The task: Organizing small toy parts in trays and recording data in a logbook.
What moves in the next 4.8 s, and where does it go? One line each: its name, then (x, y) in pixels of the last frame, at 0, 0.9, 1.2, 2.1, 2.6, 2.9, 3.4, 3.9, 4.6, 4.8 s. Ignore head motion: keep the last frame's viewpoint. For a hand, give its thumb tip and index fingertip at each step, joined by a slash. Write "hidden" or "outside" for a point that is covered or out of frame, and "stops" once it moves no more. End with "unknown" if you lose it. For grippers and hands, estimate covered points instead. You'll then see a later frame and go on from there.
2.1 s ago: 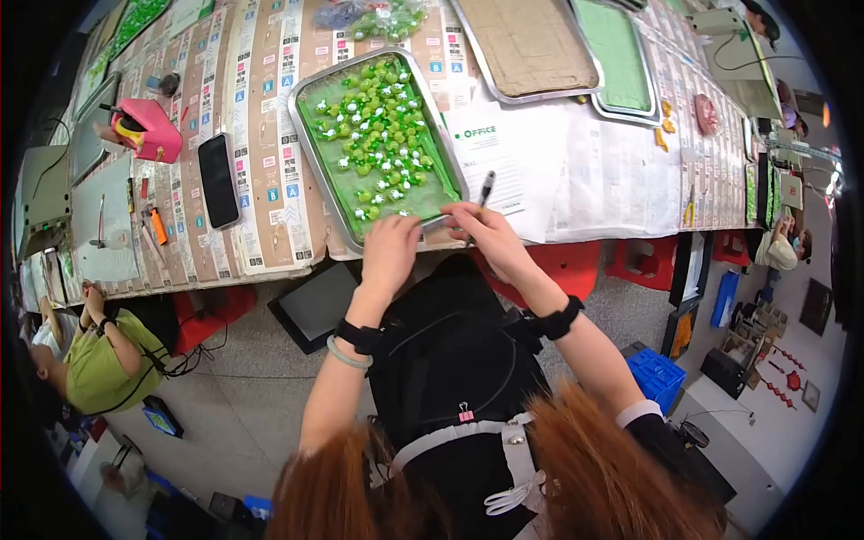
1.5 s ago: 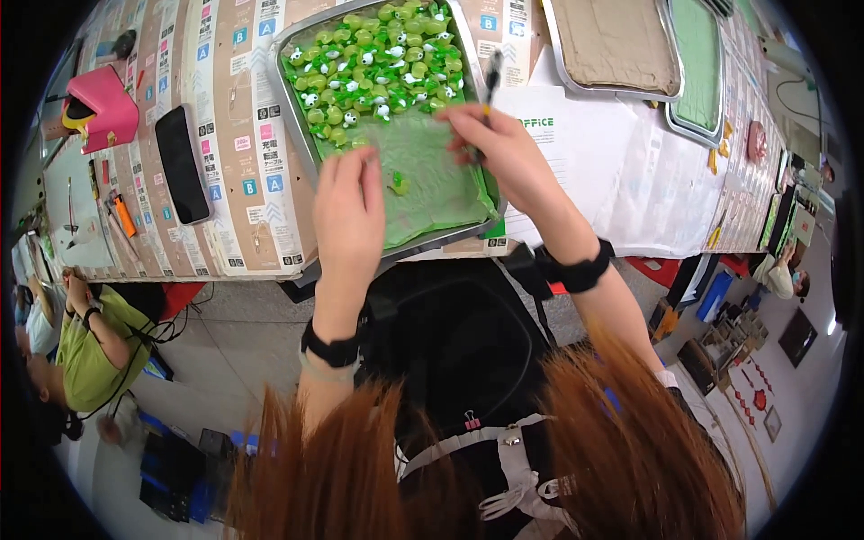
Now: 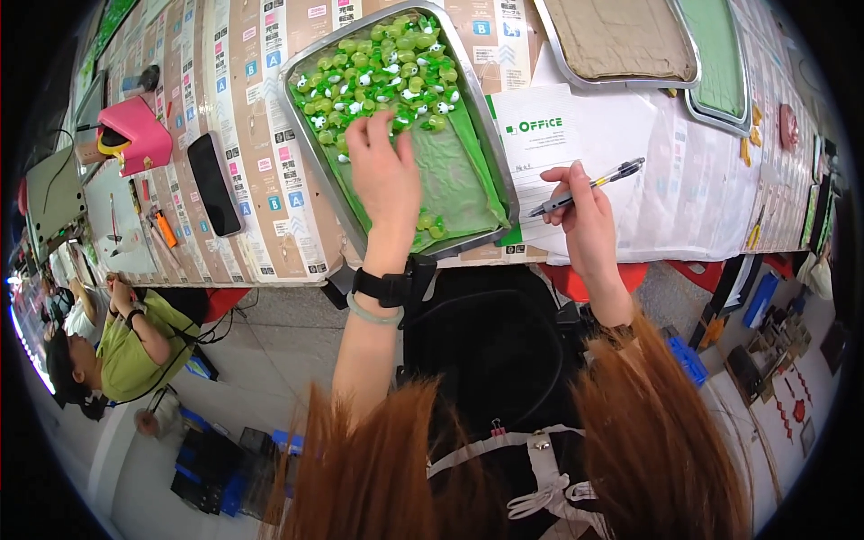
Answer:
black and clear pen: (589, 186) (586, 187) (588, 189) (595, 192) stops
left hand: (406, 136)/(391, 117) (366, 154)/(347, 138) (391, 188)/(377, 180) (411, 135)/(390, 120) (403, 167)/(387, 151) (369, 136)/(346, 126) (405, 179)/(381, 163) (394, 129)/(371, 117) (415, 160)/(413, 142) (444, 147)/(436, 126)

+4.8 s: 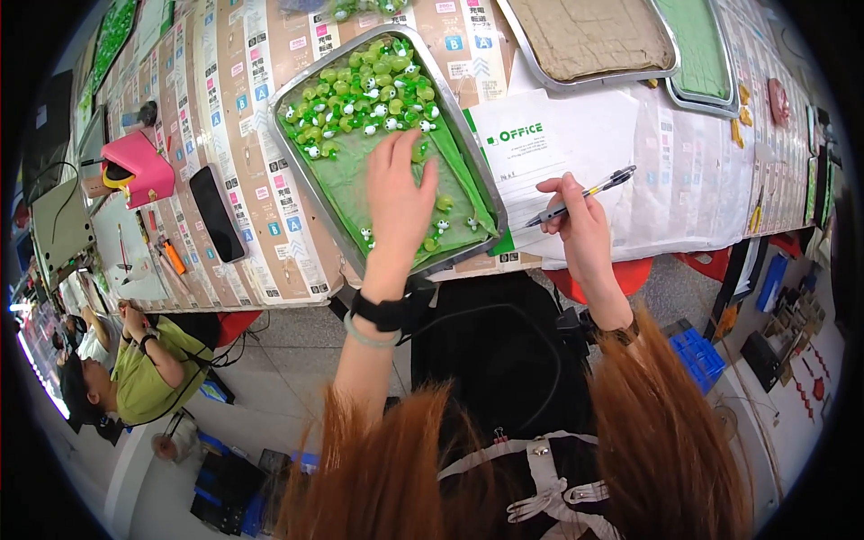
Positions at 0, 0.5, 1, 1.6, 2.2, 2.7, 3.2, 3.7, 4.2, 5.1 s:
left hand: (430, 164)/(420, 144) (452, 173)/(438, 156) (446, 160)/(426, 148) (418, 157)/(402, 140) (427, 138)/(410, 127) (446, 131)/(425, 114) (436, 115)/(421, 92) (446, 134)/(431, 114) (416, 119)/(398, 109) (347, 151)/(323, 146)

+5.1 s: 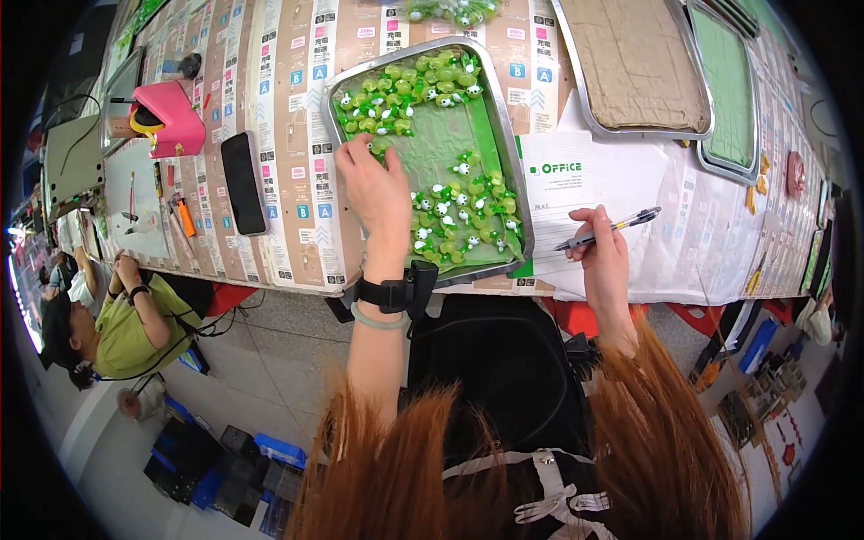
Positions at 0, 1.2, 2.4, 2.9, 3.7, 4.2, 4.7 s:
left hand: (390, 151)/(367, 140) (426, 159)/(403, 148) (406, 135)/(381, 116) (422, 138)/(395, 121) (388, 122)/(374, 106) (409, 115)/(386, 98) (378, 118)/(366, 103)

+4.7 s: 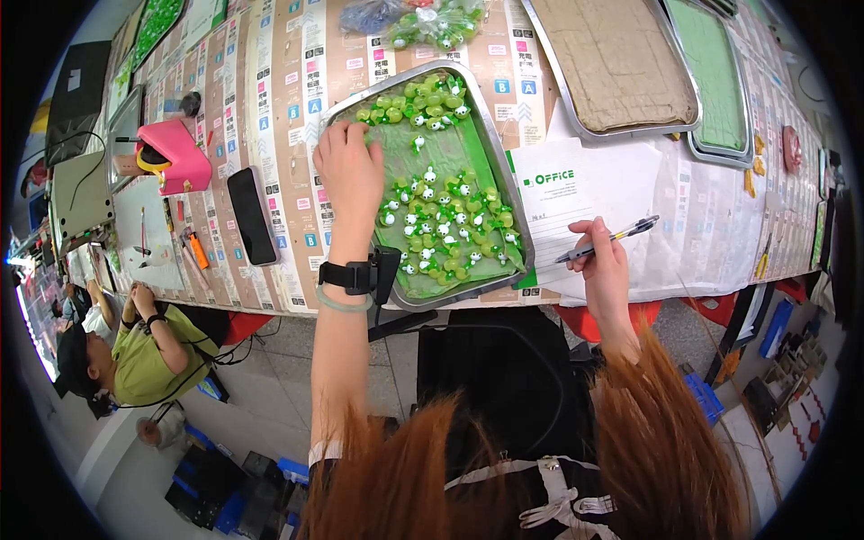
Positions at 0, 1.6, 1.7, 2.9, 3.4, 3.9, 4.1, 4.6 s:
black and clear pen: (607, 239) (612, 247) (613, 247) hidden (619, 248) stops
left hand: (377, 144)/(364, 130) (415, 133)/(405, 102) (410, 135)/(399, 113) (447, 156)/(449, 136) (460, 133)/(444, 120) (476, 127)/(456, 108) (480, 139)/(469, 135) (432, 114)/(421, 97)

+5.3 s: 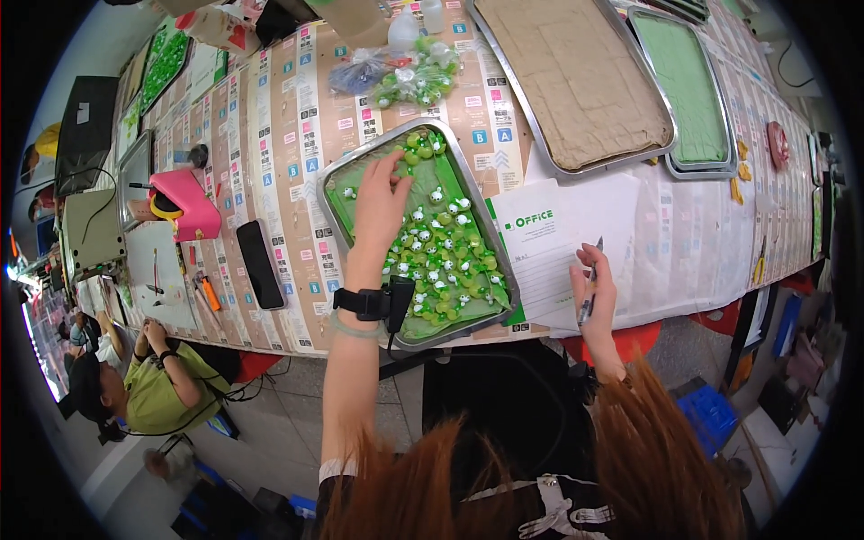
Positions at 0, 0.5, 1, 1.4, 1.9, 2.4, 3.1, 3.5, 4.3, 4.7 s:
black and clear pen: (593, 281) (576, 272) (570, 275) (579, 287) (579, 295) (652, 292) (605, 317) (656, 305) (637, 242) (635, 242)
white and green notebook: (539, 251) (539, 251) (539, 254) (545, 260) (548, 264) (621, 257) (581, 241) (569, 251) (561, 254) (561, 254)
left hand: (410, 184)/(401, 156) (407, 194)/(397, 181) (428, 191)/(422, 167) (407, 170)/(396, 150) (420, 162)/(418, 134) (582, 306)/(584, 282) (532, 282)/(522, 235) (586, 306)/(599, 279) (587, 283)/(600, 241) (588, 282)/(599, 243)
right hand: (573, 268)/(587, 248) (552, 275)/(579, 251) (566, 272)/(581, 257) (571, 283)/(586, 269) (570, 289)/(587, 275) (650, 280)/(661, 274) (596, 305)/(611, 292) (637, 288)/(639, 272) (611, 208)/(616, 226) (610, 208)/(614, 228)

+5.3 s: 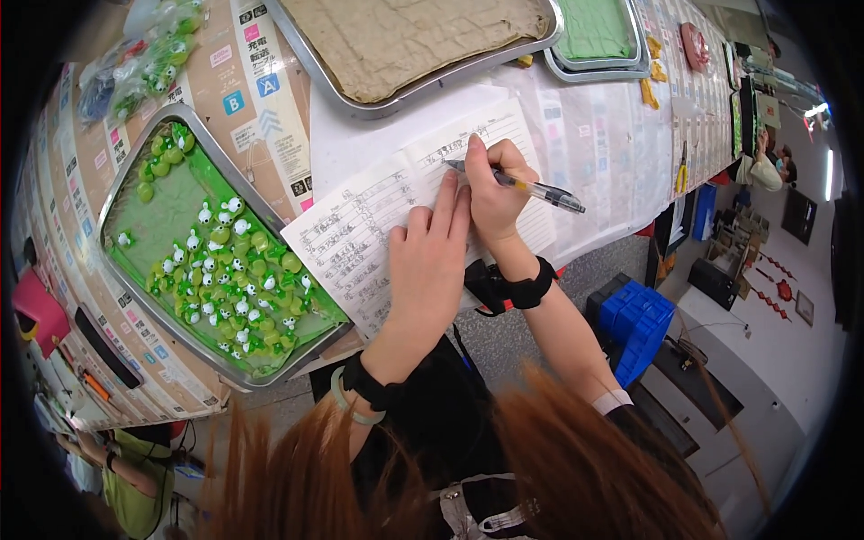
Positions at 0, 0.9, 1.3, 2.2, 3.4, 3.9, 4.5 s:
right hand: (471, 142)/(480, 170) (476, 140)/(484, 170) (477, 139)/(485, 170) (486, 137)/(494, 168) (484, 136)/(492, 166) (485, 137)/(492, 168) (492, 135)/(497, 166)

